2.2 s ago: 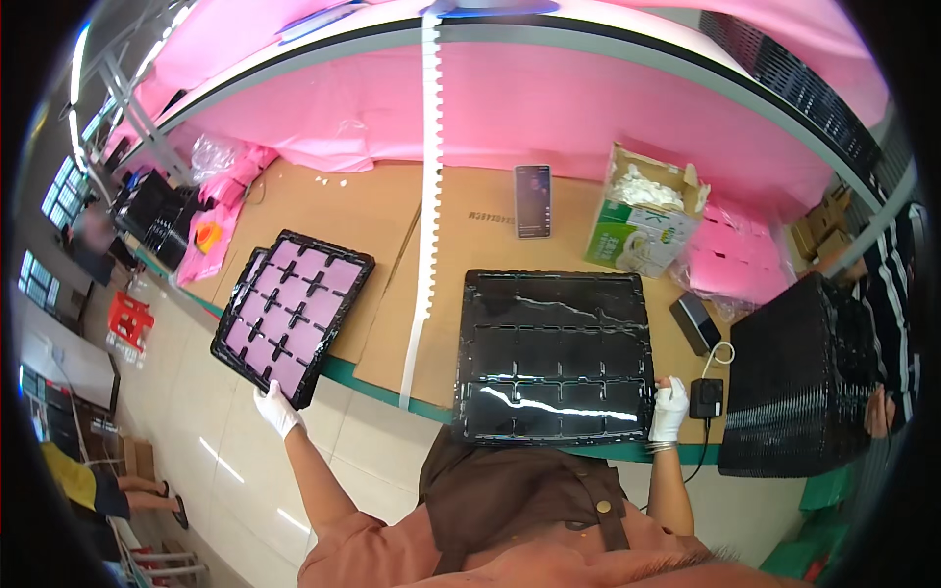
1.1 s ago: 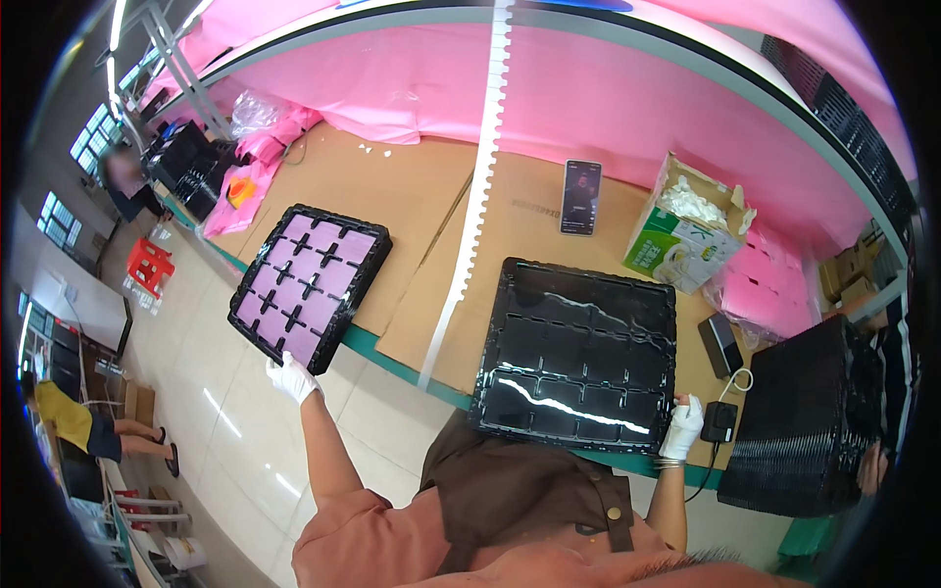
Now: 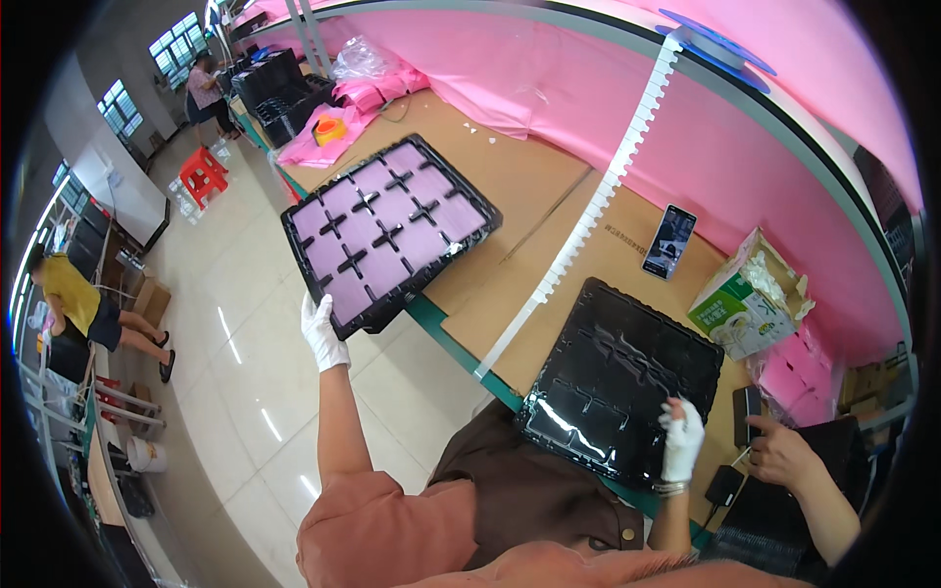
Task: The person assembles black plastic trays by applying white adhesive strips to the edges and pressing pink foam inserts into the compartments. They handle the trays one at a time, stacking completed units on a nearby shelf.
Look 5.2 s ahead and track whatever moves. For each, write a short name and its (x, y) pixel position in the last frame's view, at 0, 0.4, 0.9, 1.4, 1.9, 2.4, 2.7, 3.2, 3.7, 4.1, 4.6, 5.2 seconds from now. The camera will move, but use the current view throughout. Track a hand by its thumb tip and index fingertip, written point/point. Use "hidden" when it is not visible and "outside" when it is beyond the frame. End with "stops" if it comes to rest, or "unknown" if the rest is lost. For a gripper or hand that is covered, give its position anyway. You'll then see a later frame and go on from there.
black tray with pink foam insert: (388, 232) (367, 174) (451, 286) (462, 278) (452, 340) (519, 307) (561, 300) (547, 322) (454, 257) (425, 255) (425, 255) (433, 251)
stack of black trays with pink foam: hidden (396, 296) (390, 268) (385, 245) (381, 226) (389, 245) (421, 246) (421, 246) (421, 246) hidden hidden hidden
left hand: (328, 295)/(318, 283) (277, 286)/(271, 263) (313, 324)/(313, 294) (304, 299)/(330, 277) (338, 269)/(349, 269) (427, 295)/(448, 282) (422, 268)/(428, 263) (403, 221)/(406, 221) (328, 286)/(337, 289) (350, 298)/(349, 294) (359, 304)/(352, 293) (363, 300)/(358, 285)
right hand: (678, 405)/(669, 405) (581, 334)/(561, 323) (586, 355)/(526, 306) (555, 368)/(541, 316) (563, 376)/(544, 363) (635, 367)/(615, 348) (661, 379)/(643, 360) (651, 388)/(636, 368) (560, 270)/(545, 262) (568, 317)/(572, 326) (673, 453)/(668, 453) (646, 435)/(645, 421)

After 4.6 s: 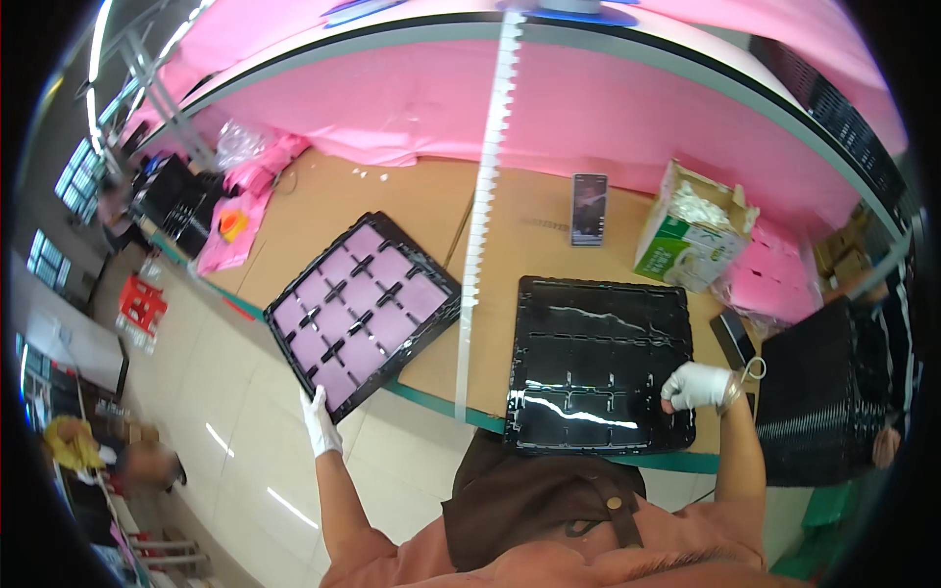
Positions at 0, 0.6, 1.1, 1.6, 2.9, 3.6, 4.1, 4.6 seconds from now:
black tray with pink foam insert: (360, 316) (365, 311) (364, 308) (337, 292) (345, 288) stops
white adhesive tab strip: (484, 206) (484, 206) (484, 206) (484, 206) (484, 206) (532, 193) (531, 208) (460, 214)
left hand: (321, 386)/(310, 377) (322, 382)/(312, 368) (324, 377)/(321, 367) (329, 348)/(322, 347) (328, 376)/(343, 367) (517, 299)/(515, 310) (556, 321)/(556, 324) (477, 310)/(482, 318)
right hand: (674, 407)/(669, 408) (639, 403)/(632, 390) (619, 418)/(615, 404) (611, 418)/(605, 404) (621, 410)/(618, 399) (578, 381)/(574, 374) (560, 343)/(562, 337) (569, 302)/(566, 301)

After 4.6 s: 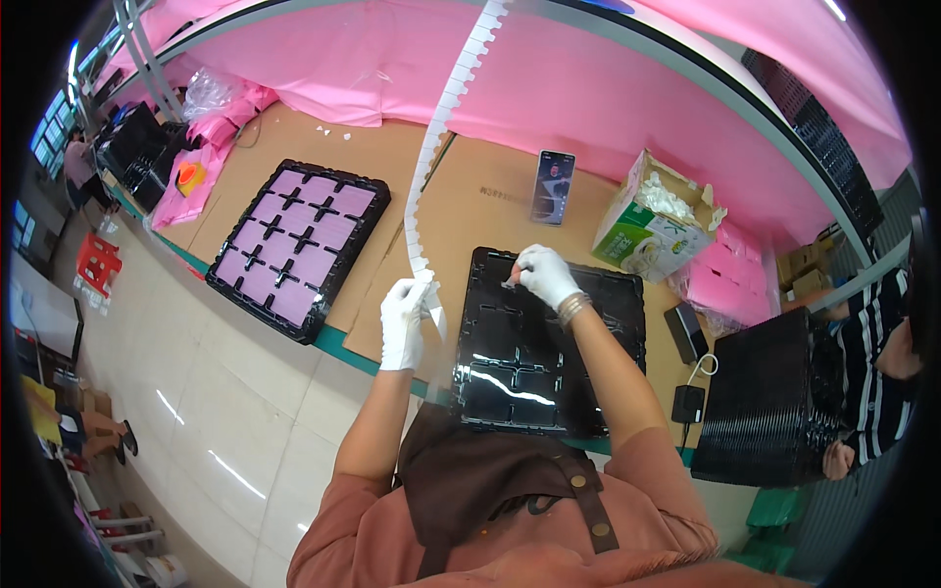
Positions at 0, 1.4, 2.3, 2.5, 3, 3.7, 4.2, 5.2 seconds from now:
white adhesive tab strip: (421, 176) (461, 199) (466, 210) (471, 201) (466, 195) (437, 233) (460, 193) (480, 171)
left hand: (427, 278)/(432, 286) (480, 281)/(483, 297) (467, 301)/(468, 310) (474, 305)/(476, 311) (481, 308)/(485, 312) (452, 295)/(453, 298) (474, 301)/(478, 307) (490, 276)/(488, 289)
right hand: (521, 278)/(519, 277) (498, 326)/(505, 321) (606, 270)/(602, 271) (696, 194)/(698, 191) (490, 324)/(503, 320) (490, 389)/(495, 384) (487, 314)/(490, 308) (626, 301)/(624, 299)

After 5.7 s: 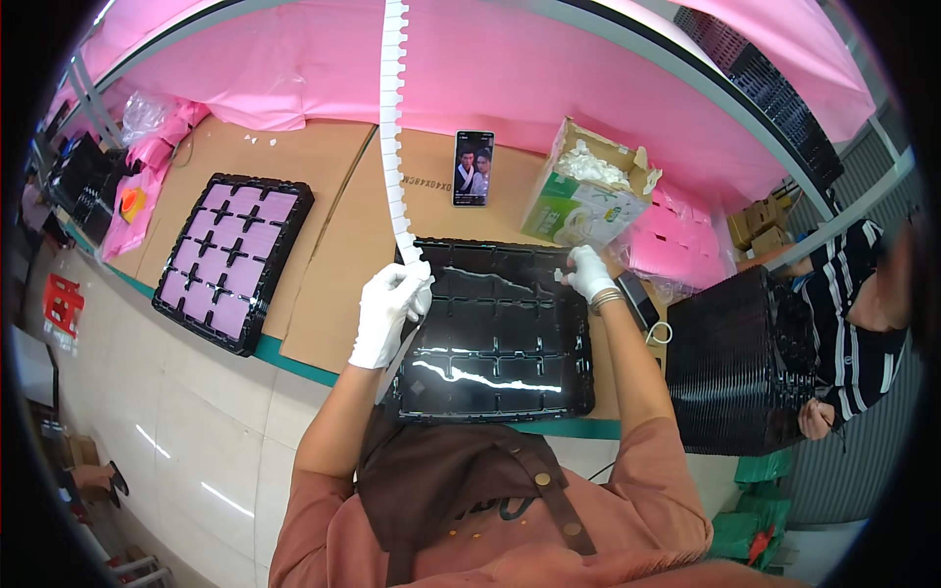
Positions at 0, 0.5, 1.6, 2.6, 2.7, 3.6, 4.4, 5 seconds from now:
white adhesive tab strip: (393, 162) (422, 147) (374, 177) (372, 197) (370, 194) (352, 163) (359, 171) (363, 160)
left hand: (424, 271)/(425, 282) (462, 277)/(465, 287) (403, 252)/(404, 248) (387, 260)/(397, 267) (385, 261)/(393, 268) (348, 275)/(358, 282) stops
right hand: (570, 271)/(574, 265) (465, 287)/(466, 282) (565, 377)/(573, 368) (576, 392)/(579, 385) (582, 391)/(588, 383) (561, 277)/(567, 271) (564, 276)/(568, 272) (629, 160)/(630, 158)

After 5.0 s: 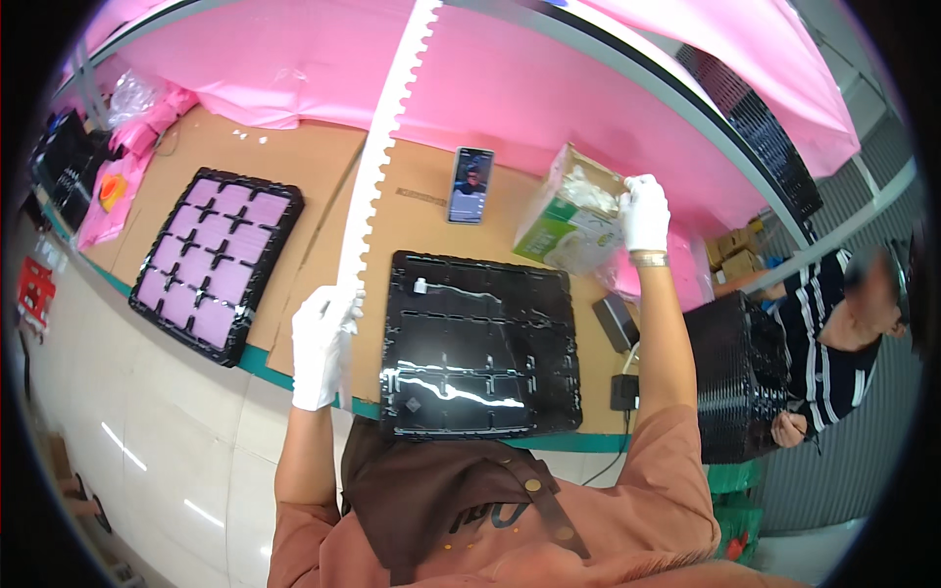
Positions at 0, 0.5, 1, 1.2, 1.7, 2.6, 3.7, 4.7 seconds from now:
pink foam insert sheet: hidden hidden hidden hidden hidden (653, 261) (649, 286) (485, 341)
white adhesive tab strip: (372, 169) (359, 172) (348, 169) (350, 163) (356, 166) (390, 174) stops
left hand: (347, 289)/(357, 290) (341, 296)/(351, 300) (325, 293)/(336, 302) (329, 293)/(339, 299) (330, 294)/(340, 300) (283, 359)/(285, 351) (599, 273)/(628, 313) (426, 317)/(407, 289)
right hand: (625, 190)/(626, 188) (442, 288)/(431, 283) (426, 289)/(433, 278) (427, 289)/(434, 280) (442, 287)/(451, 279) (633, 277)/(635, 271) (629, 341)/(626, 331) (557, 335)/(556, 320)

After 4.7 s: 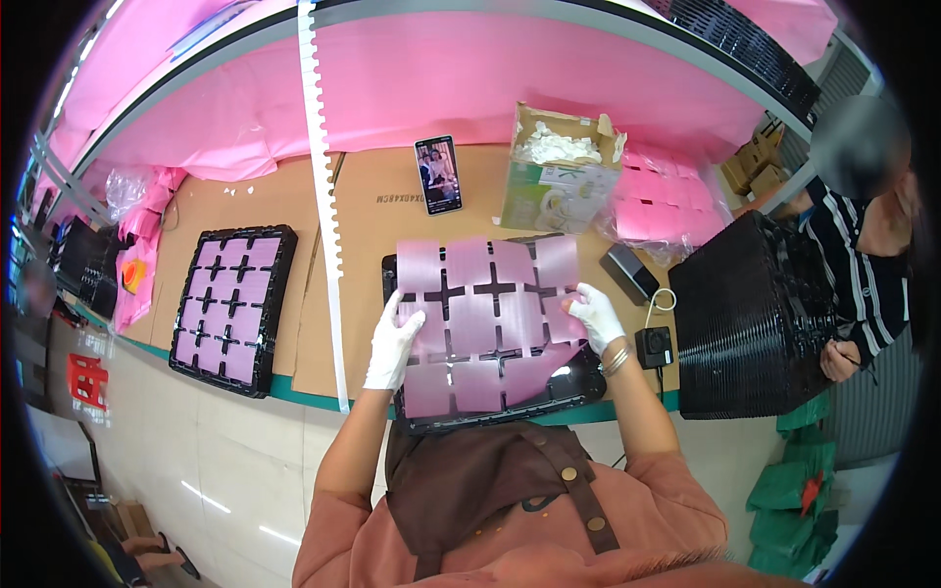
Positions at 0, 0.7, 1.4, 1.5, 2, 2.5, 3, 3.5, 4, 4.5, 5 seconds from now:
black plastic tray: (493, 332) (493, 332) (493, 332) (493, 332) (493, 332) (494, 335) (486, 322) (205, 301) (231, 308) (212, 312) (212, 312)
pink foam insert sheet: (488, 323) (490, 333) (491, 333) (492, 332) (492, 332) (494, 335) (486, 325) (203, 303) (228, 309) (211, 312) (211, 312)
white adhesive tab strip: (325, 198) (325, 198) (325, 198) (325, 198) (325, 198) (325, 198) (325, 198) (325, 198) (325, 198) (321, 192) (298, 193)
left hand: (421, 314)/(402, 291) (426, 343)/(389, 314) (432, 291)/(430, 282) (433, 274)/(430, 268) (440, 326)/(435, 326) (399, 374)/(389, 366) (403, 405)/(362, 375) (188, 367)/(175, 363) (228, 361)/(215, 377) (296, 306)/(279, 296) (383, 267)/(385, 279)
right hand: (564, 302)/(564, 286) (570, 343)/(588, 306) (548, 265)/(541, 259) (541, 253)/(533, 250) (563, 323)/(558, 327) (607, 330)/(609, 336) (662, 333)/(641, 329) (569, 321)/(560, 322) (406, 318)/(403, 317) (363, 285)/(362, 285) (396, 289)/(399, 283)

